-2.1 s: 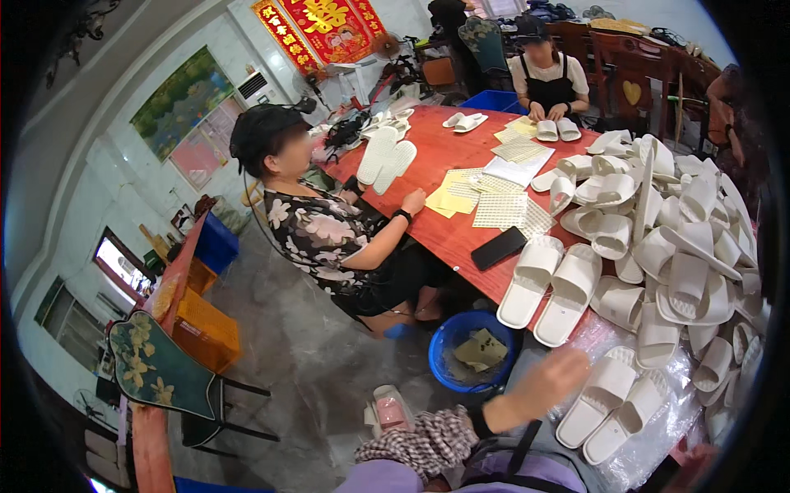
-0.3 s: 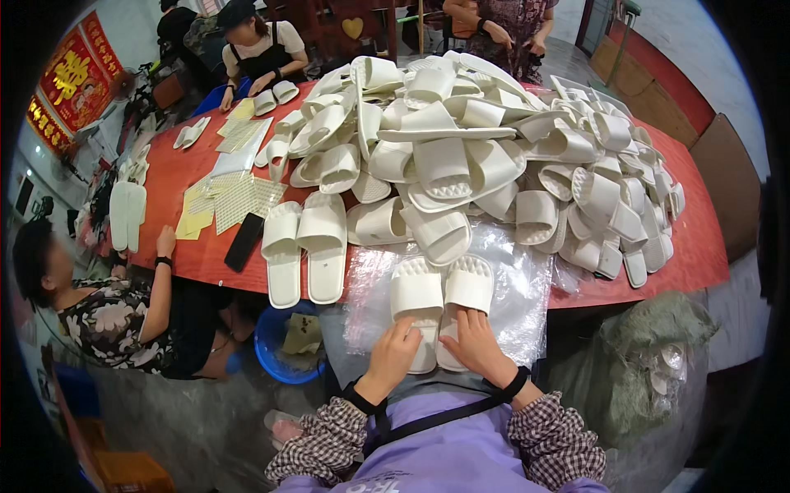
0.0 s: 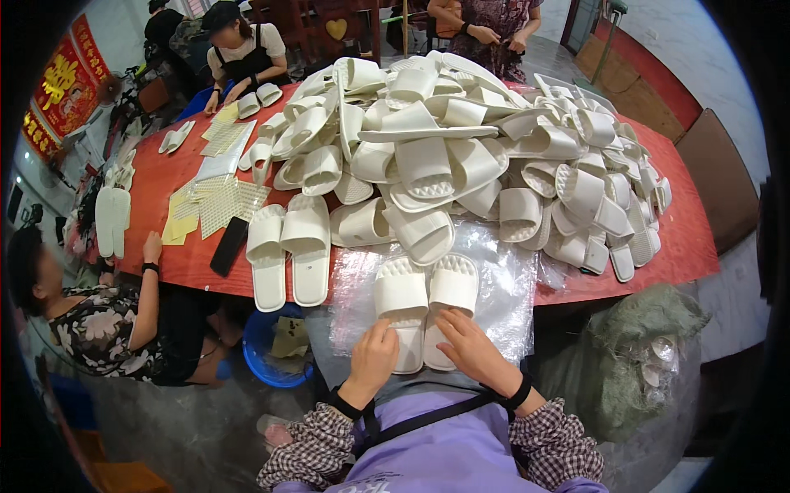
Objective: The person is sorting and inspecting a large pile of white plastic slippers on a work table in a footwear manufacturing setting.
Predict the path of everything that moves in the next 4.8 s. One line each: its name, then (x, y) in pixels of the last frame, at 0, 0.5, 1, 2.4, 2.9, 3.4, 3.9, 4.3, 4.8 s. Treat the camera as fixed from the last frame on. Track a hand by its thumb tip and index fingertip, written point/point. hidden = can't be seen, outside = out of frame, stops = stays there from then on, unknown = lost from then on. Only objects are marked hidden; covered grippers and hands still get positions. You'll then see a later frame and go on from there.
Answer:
white plastic slipper: (401, 308) (403, 312) (400, 310) (401, 311) (398, 311) (400, 336) stops
white plastic slipper: (451, 304) (451, 307) (448, 325) stops
left hand: (396, 339)/(391, 334) (384, 351)/(380, 347) (405, 340)/(399, 335) (439, 332)/(424, 326) (435, 333)/(423, 325) (406, 304)/(408, 289) (419, 277)/(424, 272) stops
right hand: (441, 344)/(444, 317) (448, 353)/(441, 345) (485, 313)/(473, 297) (443, 267)/(438, 263) (415, 267)/(408, 268) (439, 276)/(427, 271) (448, 271)/(440, 260) (449, 265)/(448, 255) (442, 268)/(440, 264)

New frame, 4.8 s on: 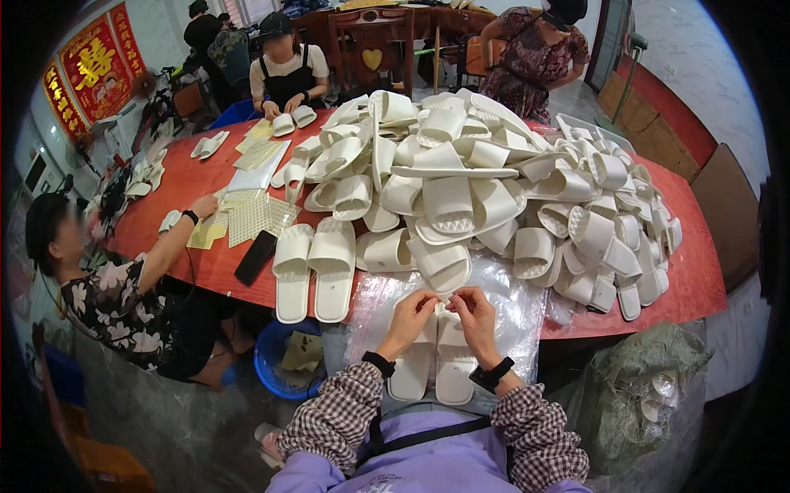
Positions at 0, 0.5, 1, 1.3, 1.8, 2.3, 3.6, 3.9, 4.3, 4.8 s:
white plastic slipper: (413, 354) (413, 354) (413, 354) (413, 354) (413, 354) (413, 354) (431, 333) (419, 329) (412, 338) (350, 314)
white plastic slipper: (456, 354) (456, 354) (456, 354) (456, 354) (456, 354) (456, 354) (456, 354) (456, 348) (460, 344) (401, 323)
left hand: (434, 300)/(437, 299) (436, 305)/(439, 303) (437, 306)/(441, 303) (437, 308)/(439, 307) (436, 309)/(437, 307) (438, 309)/(437, 307) (430, 382)/(447, 353) (431, 378)/(440, 348) (454, 367)/(443, 350) (397, 337)/(385, 328)

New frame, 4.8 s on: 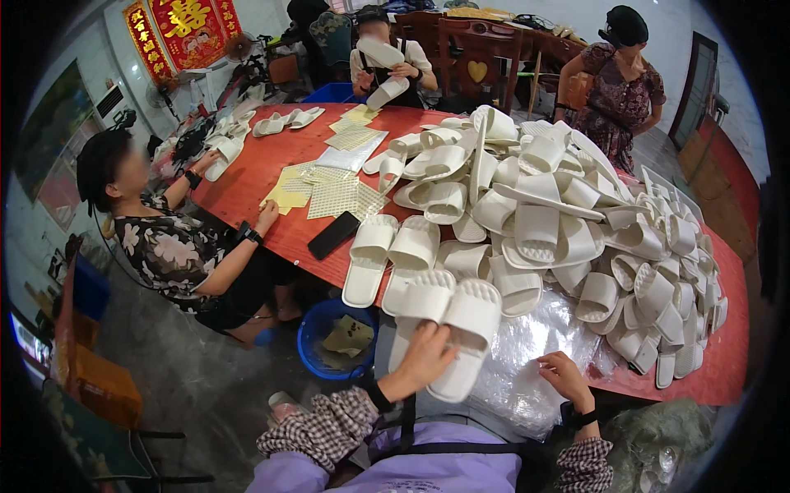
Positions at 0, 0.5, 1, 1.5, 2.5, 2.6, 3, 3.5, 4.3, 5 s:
white plastic slipper: (422, 314) (369, 245) (374, 243) (369, 244) (245, 173) stops
white plastic slipper: (467, 335) (409, 253) (418, 267) (414, 262) (275, 191) stops
white plastic slipper: (516, 283) (516, 283) (516, 283) (515, 266) (527, 351) (515, 355) (514, 358) (510, 365) (510, 365) (518, 370)
white plastic slipper: (464, 260) (464, 260) (464, 260) (464, 260) (464, 260) (464, 260) (464, 260) (469, 331) (498, 334) (468, 356)
left hand: (456, 348)/(447, 336) (392, 259)/(386, 246) (391, 271)/(393, 262) (406, 280)/(404, 263) (453, 355)/(453, 331) (459, 362)/(457, 336) (469, 392)/(471, 350) (471, 387)/(473, 353) (467, 366)/(453, 322) (443, 371)/(445, 335)
right hand: (542, 373)/(539, 361) (537, 372)/(534, 359) (527, 302)/(534, 289) (538, 285)/(533, 276) (529, 390)/(524, 379) (524, 394)/(515, 390) (522, 360)/(531, 335) (491, 349)/(497, 332) (546, 350)/(538, 345) (529, 378)/(542, 353)

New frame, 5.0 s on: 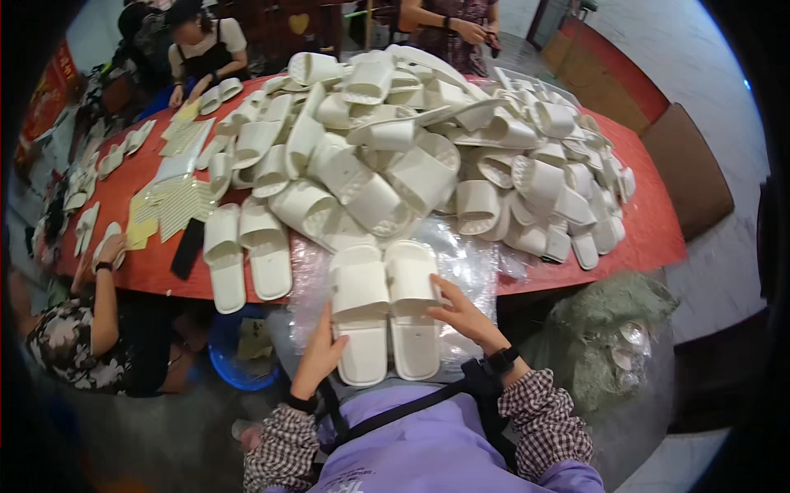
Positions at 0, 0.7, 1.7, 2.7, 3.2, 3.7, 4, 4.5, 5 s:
left hand: (342, 338)/(326, 301) (336, 343)/(322, 309) (348, 339)/(331, 307) (424, 384)/(429, 371) (374, 397)/(372, 392) (371, 404)/(367, 400) (365, 397)/(359, 394) (371, 349)/(365, 347) (377, 328)/(370, 329)
right hand: (431, 311)/(434, 280) (533, 274)/(527, 273) (602, 286)/(595, 286) (472, 412)/(479, 406) (481, 318)/(474, 317) (423, 347)/(421, 326) (414, 345)/(417, 308) (410, 345)/(411, 310) (447, 259)/(443, 255)

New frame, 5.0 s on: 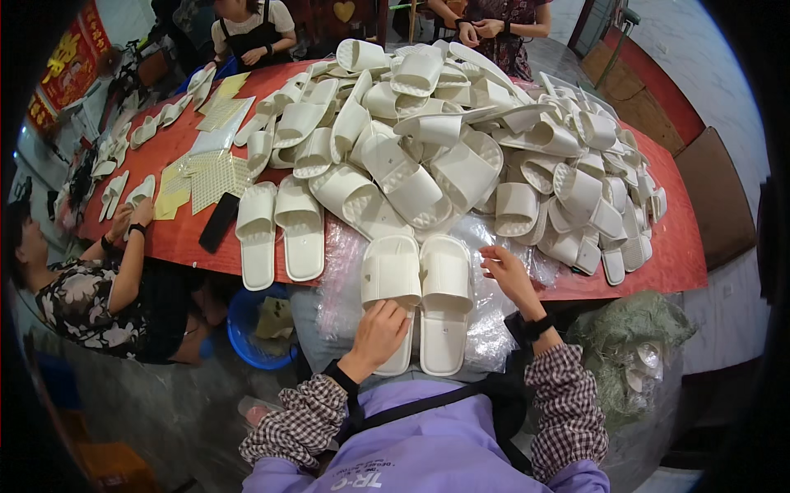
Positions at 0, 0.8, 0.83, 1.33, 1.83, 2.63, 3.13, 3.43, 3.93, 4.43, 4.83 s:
left hand: (408, 320)/(401, 320) (412, 322)/(405, 305) (413, 322)/(405, 304) (416, 321)/(410, 303) (395, 309)/(404, 294) (416, 248)/(421, 242) (416, 256)/(417, 251) (416, 257)/(418, 252) (416, 256)/(418, 255) (409, 269)/(410, 254) (413, 345)/(419, 316)
right hand: (485, 260)/(481, 255) (438, 241)/(437, 240) (430, 244)/(431, 242) (389, 254)/(388, 250) (421, 259)/(417, 256) (440, 247)/(436, 237) (433, 251)/(430, 248) (429, 254)/(427, 252) (425, 256)/(427, 256) (433, 251)/(433, 250) (439, 249)/(441, 248)

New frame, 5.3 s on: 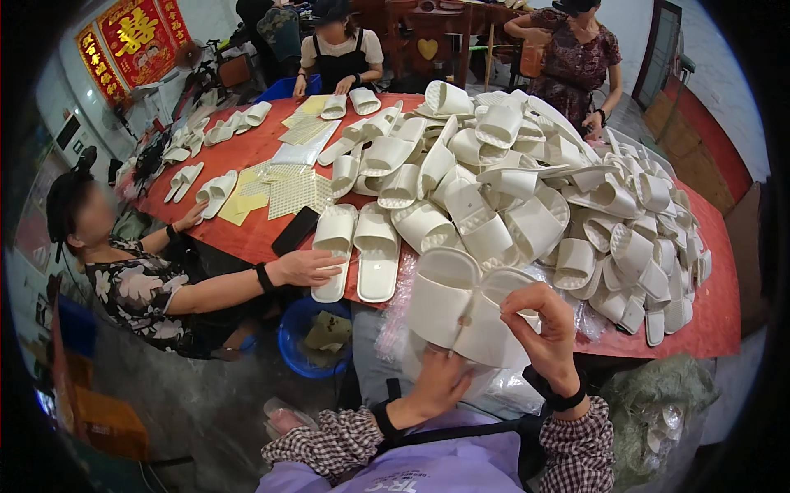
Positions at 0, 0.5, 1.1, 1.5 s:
white plastic slipper: (496, 323) (391, 305) (371, 293) (370, 248)
white plastic slipper: (441, 311) (349, 287) (330, 278) (325, 239)
white plastic slipper: (478, 222) (478, 222) (524, 210) (531, 259)
left hand: (468, 376)/(470, 334) (381, 313)/(374, 299) (361, 297)/(354, 285) (363, 258)/(364, 247)
right hand: (508, 315)/(510, 309) (505, 266)/(499, 257) (568, 230)/(565, 223) (596, 263)/(591, 258)

